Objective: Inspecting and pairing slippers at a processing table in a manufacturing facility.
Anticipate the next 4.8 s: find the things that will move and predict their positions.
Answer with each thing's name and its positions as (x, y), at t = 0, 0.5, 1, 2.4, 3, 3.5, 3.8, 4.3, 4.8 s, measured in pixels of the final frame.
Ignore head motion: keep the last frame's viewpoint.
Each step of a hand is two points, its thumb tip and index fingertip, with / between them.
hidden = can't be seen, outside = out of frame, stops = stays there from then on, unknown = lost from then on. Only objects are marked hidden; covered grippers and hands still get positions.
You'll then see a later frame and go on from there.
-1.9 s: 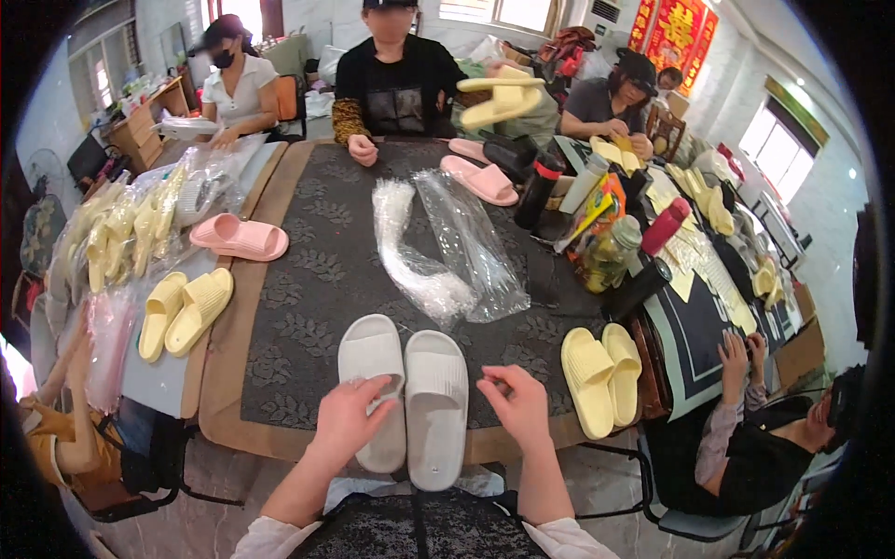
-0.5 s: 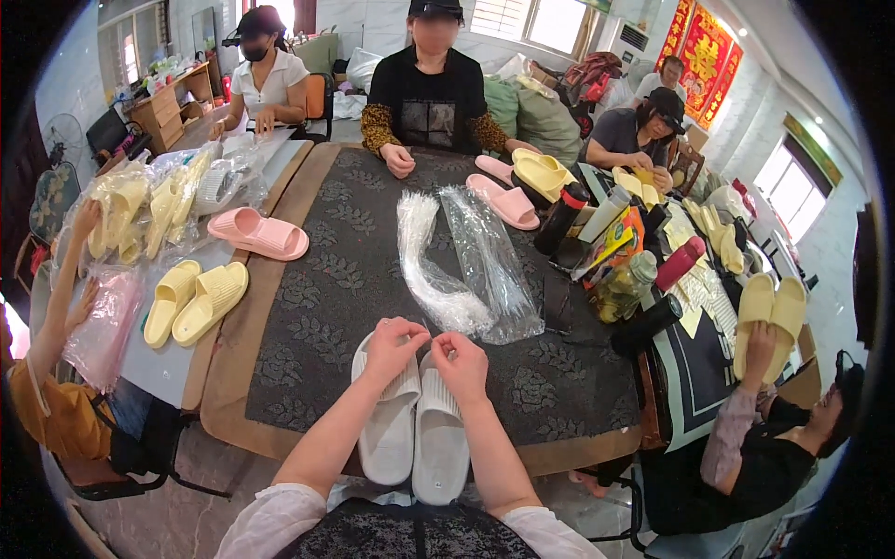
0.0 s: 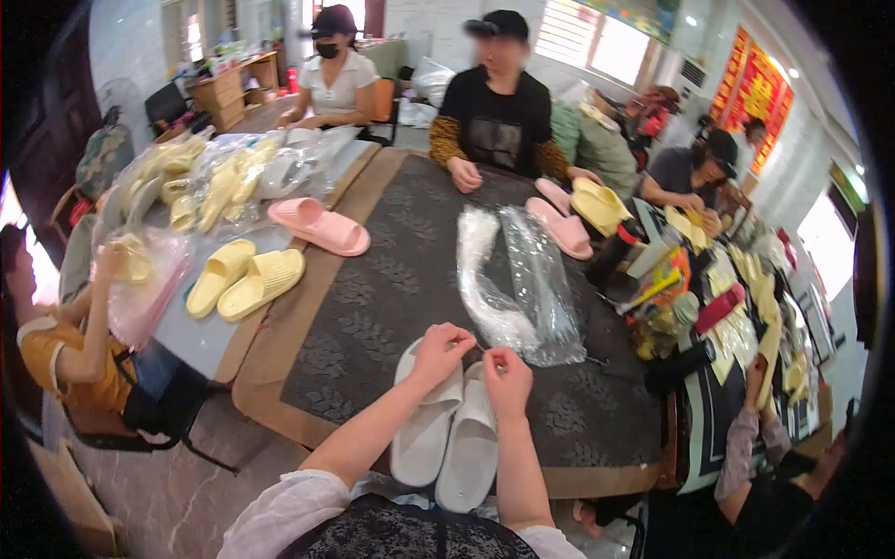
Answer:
gray slipper: (424, 416) (424, 416) (424, 416) (424, 414) (423, 407) (524, 410) (578, 437) (606, 424) (604, 424)
gray slipper: (471, 442) (471, 442) (471, 442) (476, 424) (475, 421) (566, 435) (619, 457) (640, 426) (632, 448)
yellow slipper: (262, 284) (262, 284) (262, 284) (262, 284) (271, 297) (462, 409) (488, 441) (488, 441) (487, 448)
yellow slipper: (220, 277) (220, 277) (220, 277) (220, 277) (220, 277) (369, 346) (413, 360) (425, 401) (441, 428)
left hand: (472, 347)/(469, 344) (476, 349)/(475, 346) (468, 350)/(466, 347) (463, 334)/(461, 322) (302, 294)/(288, 277) (477, 461)/(474, 391) (436, 400)/(447, 373) (401, 404)/(401, 381) (418, 443)/(410, 425)
right hand: (487, 356)/(489, 353) (486, 357)/(488, 355) (479, 358)/(483, 355) (434, 426)/(463, 431) (442, 419)/(463, 421) (532, 437)/(549, 434) (596, 447)/(603, 461) (621, 431)/(636, 432) (487, 386)/(489, 373)

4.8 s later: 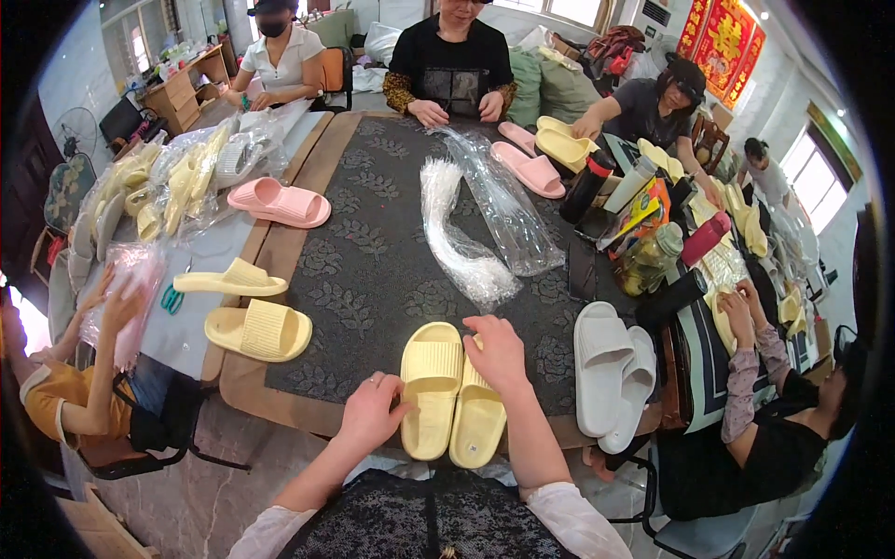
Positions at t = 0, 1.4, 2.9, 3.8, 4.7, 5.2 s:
left hand: (408, 409)/(398, 391) (446, 320)/(448, 315) (443, 326)/(444, 323) (441, 326)/(439, 324) (447, 325)/(441, 308) (219, 322)/(198, 294)
right hand: (470, 340)/(471, 325) (476, 330)/(481, 329) (464, 333)/(469, 330) (464, 333)/(471, 332) (482, 331)/(485, 332) (475, 372)/(482, 367)

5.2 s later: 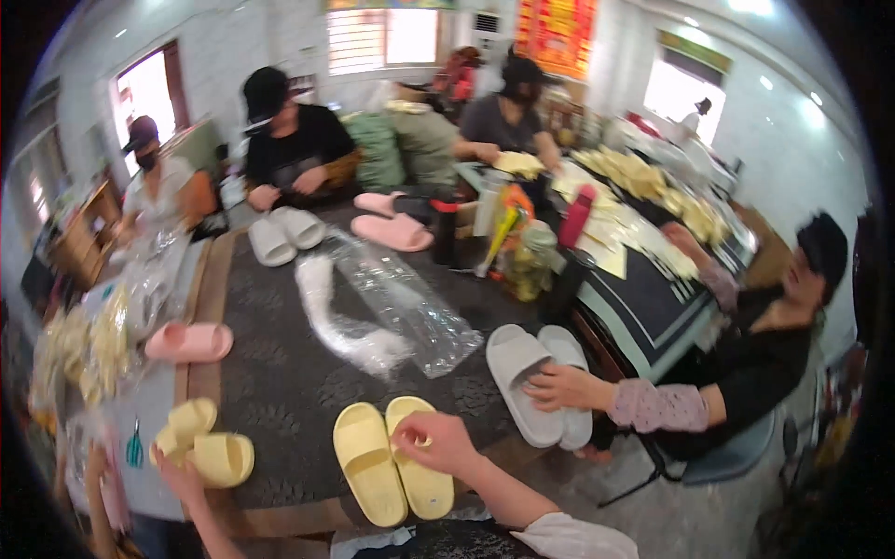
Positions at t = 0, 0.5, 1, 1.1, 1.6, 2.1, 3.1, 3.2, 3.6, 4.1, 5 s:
yellow slipper: (421, 461) (423, 448) (446, 431) (472, 422) (576, 373) (577, 382) stops
yellow slipper: (369, 463) (374, 464) (407, 464) (435, 457) (538, 392) stops
yellow slipper: (185, 428) (204, 406) (281, 448) (293, 454) (372, 462) (381, 478) stops
yellow slipper: (213, 458) (231, 440) (336, 460) (350, 467) (429, 460) (429, 463) (429, 470) stops
left hand: (183, 460)/(156, 439) (219, 428)/(203, 399) (310, 463)/(292, 440) (325, 471)/(306, 448) (409, 479)/(386, 447) (381, 429)/(372, 405) (362, 402)/(362, 400) (362, 402)/(363, 400) (357, 400)/(358, 400) (364, 403)/(366, 402) (372, 405)/(373, 403)
right hand: (401, 436)/(406, 430) (395, 470)/(414, 447) (424, 453)/(437, 451) (461, 445)/(472, 442) (545, 383)/(564, 372) (406, 400)/(410, 399) (378, 402)/(381, 394) (377, 403)/(382, 394) (376, 406)/(379, 404) stops

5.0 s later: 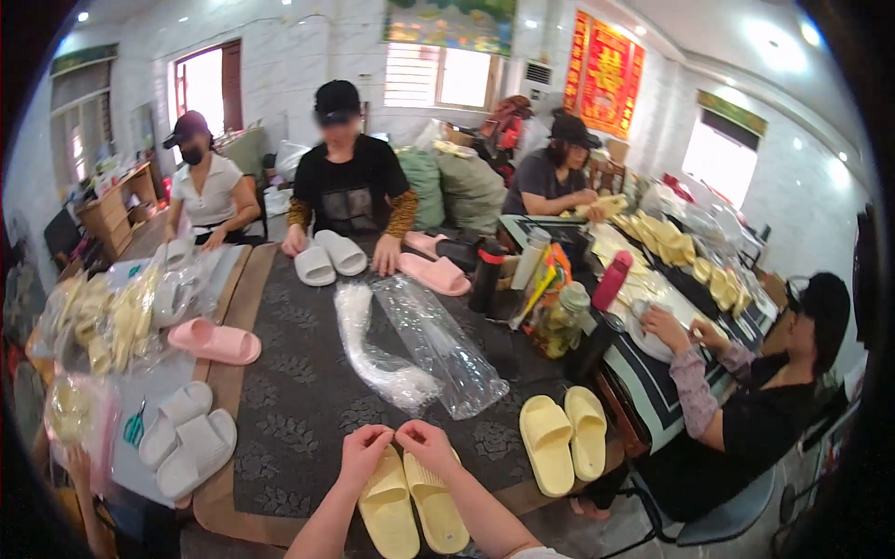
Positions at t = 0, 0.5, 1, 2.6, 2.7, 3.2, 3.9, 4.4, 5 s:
yellow slipper: (387, 506) (387, 506) (387, 506) (405, 508) (416, 503) (567, 440) (581, 379) stops
yellow slipper: (435, 503) (435, 503) (435, 503) (457, 467) (467, 463) (610, 414) (554, 429) stops
gray slipper: (175, 422) (175, 422) (175, 422) (175, 422) (175, 422) (201, 426) (322, 466) (341, 490) (351, 490)
gray slipper: (196, 453) (196, 453) (196, 453) (196, 453) (196, 453) (234, 456) (390, 483) (415, 485) (416, 490)
left hand: (387, 435)/(387, 433) (391, 439)/(392, 439) (387, 435)/(389, 434) (255, 459)/(236, 430) (231, 459)/(211, 428) (203, 441)/(203, 422) (375, 472)/(353, 447) (370, 465)/(367, 438) (386, 437)/(385, 437)
right hand: (395, 437)/(396, 436) (394, 436)/(395, 435) (396, 429)/(397, 431) (454, 487)/(469, 483) (465, 485)/(480, 481) (579, 439)/(590, 438) (417, 484)/(421, 448) (438, 475)/(416, 456) (431, 483)/(420, 461)

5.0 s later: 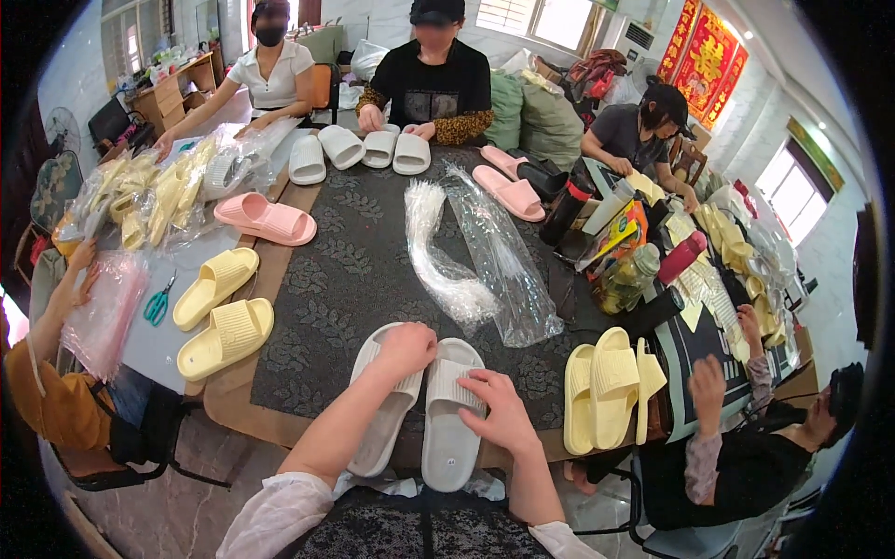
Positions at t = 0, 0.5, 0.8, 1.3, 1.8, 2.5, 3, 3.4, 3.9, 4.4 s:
left hand: (431, 350)/(429, 349) (426, 328)/(421, 326) (428, 320)/(426, 314) (432, 330)/(432, 327) (433, 329)/(433, 327) (430, 330)/(431, 333) (431, 336)/(430, 339) (433, 336)/(429, 341) (433, 338)/(429, 343) (433, 329)/(435, 332)
right hand: (468, 410)/(464, 384) (452, 352)/(464, 351) (437, 328)/(440, 329) (442, 333)/(444, 332) (439, 334)/(439, 335) (439, 335)/(439, 337) (438, 340)/(436, 342) (438, 339)/(437, 341) (438, 340)/(438, 342) (444, 334)/(444, 336)

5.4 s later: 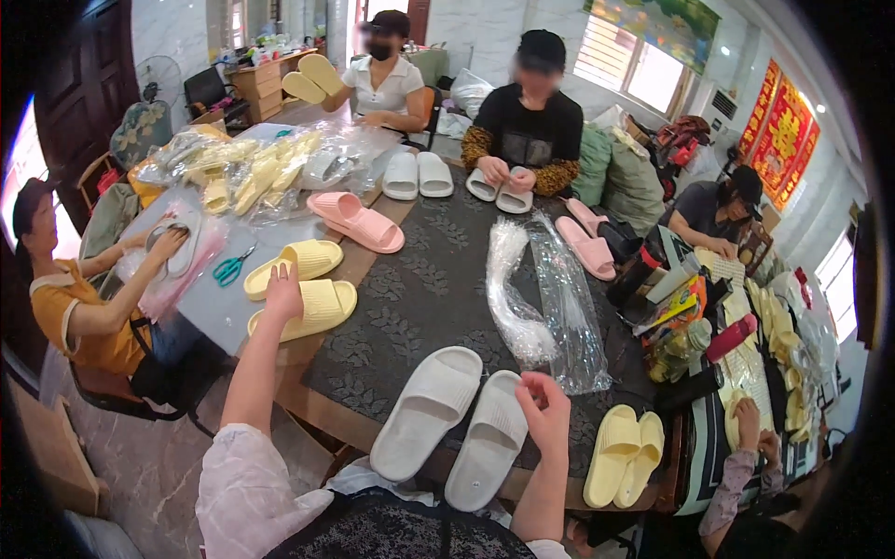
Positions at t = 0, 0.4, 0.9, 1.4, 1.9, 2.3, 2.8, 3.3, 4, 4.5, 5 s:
gray slipper: (427, 412) (427, 412) (484, 428) (635, 438) (614, 429) stops
gray slipper: (488, 440) (494, 438) (536, 443) (673, 439) (666, 444) stops
yellow slipper: (294, 267) (309, 264) (363, 336) (416, 370) (427, 389) (433, 409) (431, 422) stops
yellow slipper: (306, 309) (336, 297) (391, 378) (453, 413) (469, 426) (478, 437) stops
left hand: (294, 294)/(290, 264) (321, 281)/(309, 272) (372, 362)/(361, 354) (436, 395)/(421, 385) (460, 416)/(442, 401) (462, 430)/(448, 419) (497, 362)/(494, 359) (495, 367)/(495, 363) (493, 362)/(493, 363) (493, 371)/(494, 375) (490, 376)/(490, 379)
right hand: (522, 389)/(528, 377) (471, 453)/(490, 448) (503, 440)/(512, 450) (658, 445)/(663, 455) (535, 399)/(543, 394) (496, 376)/(502, 378) (510, 371)/(515, 371) (507, 371)/(510, 370) (503, 373)/(506, 371) (502, 376)/(504, 372) (498, 379)/(501, 376)

